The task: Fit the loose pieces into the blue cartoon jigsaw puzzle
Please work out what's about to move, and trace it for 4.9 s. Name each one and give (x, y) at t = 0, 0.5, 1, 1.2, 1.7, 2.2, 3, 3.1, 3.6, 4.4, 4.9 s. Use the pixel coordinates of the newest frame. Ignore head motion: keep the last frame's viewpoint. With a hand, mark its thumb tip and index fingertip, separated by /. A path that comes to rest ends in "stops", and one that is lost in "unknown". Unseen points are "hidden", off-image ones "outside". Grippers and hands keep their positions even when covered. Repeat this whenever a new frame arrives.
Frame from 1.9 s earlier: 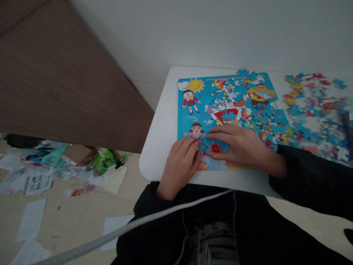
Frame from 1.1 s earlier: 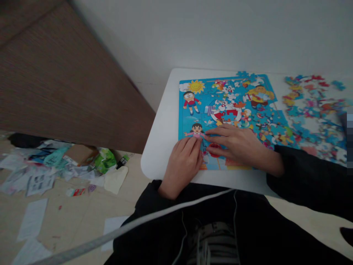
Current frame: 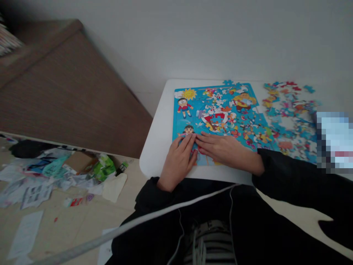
yellow and blue puzzle piece: hidden (256, 139) (256, 139) (256, 139) (256, 139) (256, 140) (246, 142) (244, 142) (238, 144) (239, 146) (239, 147)
left hand: (198, 152)/(197, 136) (196, 151)/(198, 137) (194, 153)/(200, 141) (193, 153)/(200, 140) (191, 152)/(198, 140) (191, 152)/(197, 140) (225, 161)/(232, 151) (242, 166)/(247, 156) (237, 156)/(236, 155) (245, 158)/(239, 152) (237, 155)/(239, 152)
right hand: (202, 151)/(196, 142) (242, 172)/(232, 159) (258, 172)/(249, 156) (259, 173)/(249, 158) (289, 172)/(276, 160) (270, 148)/(264, 136) (254, 151)/(246, 141) (255, 147)/(245, 137) (257, 150)/(248, 144) (255, 151)/(247, 142) (255, 151)/(247, 140)

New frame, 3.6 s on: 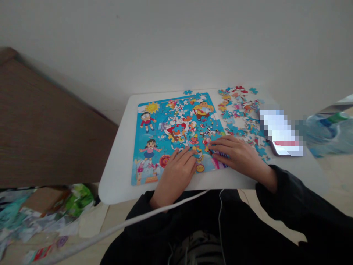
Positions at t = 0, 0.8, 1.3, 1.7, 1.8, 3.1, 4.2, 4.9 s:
left hand: (197, 164)/(198, 162) (205, 164)/(200, 159) (198, 162)/(200, 159) (195, 160)/(198, 157) (196, 161)/(199, 158) (189, 164)/(189, 152) (186, 135)/(184, 117) (158, 147)/(154, 131)
right hand: (215, 154)/(208, 149) (213, 156)/(207, 148) (213, 156)/(206, 146) (213, 158)/(207, 149) (214, 158)/(207, 150) (212, 161)/(206, 153) (211, 158)/(205, 153) (231, 136)/(232, 129)

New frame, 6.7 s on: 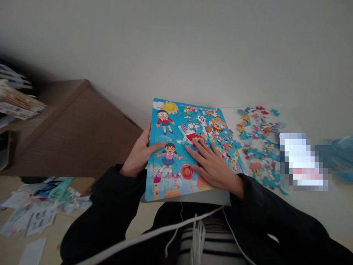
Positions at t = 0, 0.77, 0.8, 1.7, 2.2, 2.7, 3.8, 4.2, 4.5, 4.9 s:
orange striped puzzle piece: hidden hidden hidden (243, 125) (243, 123) (243, 125) (235, 122) (228, 129) (228, 130) (226, 132)
left hand: (169, 142)/(163, 123) (171, 149)/(164, 137) (171, 148)/(164, 137) (176, 164)/(178, 152) (199, 179)/(205, 169) (210, 183)/(226, 178) (220, 148)/(221, 136) (216, 130)/(218, 129) stops
right hand: (193, 167)/(187, 147) (220, 165)/(217, 148) (220, 165)/(218, 149) (228, 168)/(227, 149) (240, 126)/(240, 122) (239, 127)/(240, 122) (233, 126)/(230, 124) (231, 129)/(228, 130) (230, 129)/(229, 130) (231, 135)/(228, 134)

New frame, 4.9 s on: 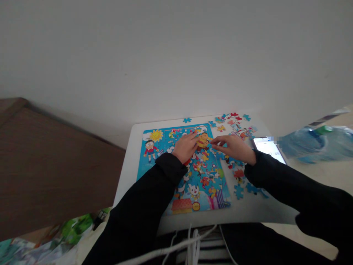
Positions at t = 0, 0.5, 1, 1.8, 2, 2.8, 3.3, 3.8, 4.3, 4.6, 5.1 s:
left hand: (199, 145)/(201, 140) (203, 194)/(202, 181) (216, 160)/(214, 154) (209, 149)/(203, 137) stops
right hand: (213, 146)/(210, 145) (217, 145)/(215, 144) (206, 137)/(204, 134) (206, 137)/(204, 133) (207, 136)/(205, 133) (204, 135)/(204, 131) (205, 134)/(205, 131) (203, 135)/(203, 130) (205, 135)/(205, 135) (205, 131)/(206, 131) (197, 131)/(193, 130)

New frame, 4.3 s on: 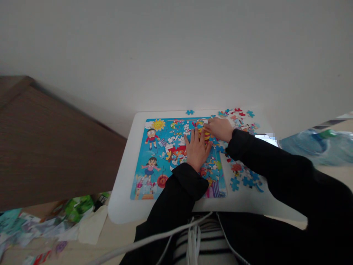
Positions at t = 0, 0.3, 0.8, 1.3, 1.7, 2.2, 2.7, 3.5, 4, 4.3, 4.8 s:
multicolored puzzle piece: (201, 123) (201, 123) (200, 122) (203, 118) (226, 124) stops
left hand: (212, 141)/(204, 129) (211, 141)/(204, 130) (211, 140)/(204, 130) (201, 138)/(205, 130) (195, 134)/(201, 128) (199, 139)/(205, 130) (201, 139)/(204, 131) (203, 139)/(204, 131) (197, 138)/(202, 131) stops
right hand: (206, 128)/(207, 129) (207, 124)/(207, 125) (199, 123)/(195, 122) (202, 120)/(199, 118) (224, 126)/(222, 123) (208, 150)/(203, 145) (206, 134)/(209, 132) (207, 137)/(211, 135) (202, 138)/(203, 133) stops

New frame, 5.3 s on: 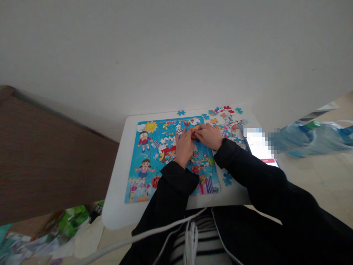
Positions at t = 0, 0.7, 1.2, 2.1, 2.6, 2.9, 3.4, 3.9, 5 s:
yellow-orange puzzle piece: hidden (218, 128) (218, 128) (205, 128) (202, 131) stops
left hand: (189, 138)/(194, 129) (200, 138)/(198, 129) (195, 136)/(195, 127) stops
right hand: (194, 134)/(196, 135) (256, 136)/(248, 133) (224, 121)/(222, 121) (202, 127)/(203, 129) (204, 132)/(203, 129) (201, 132)/(204, 133) (201, 131)/(205, 134) (234, 116)/(234, 115) (240, 151)/(236, 149)

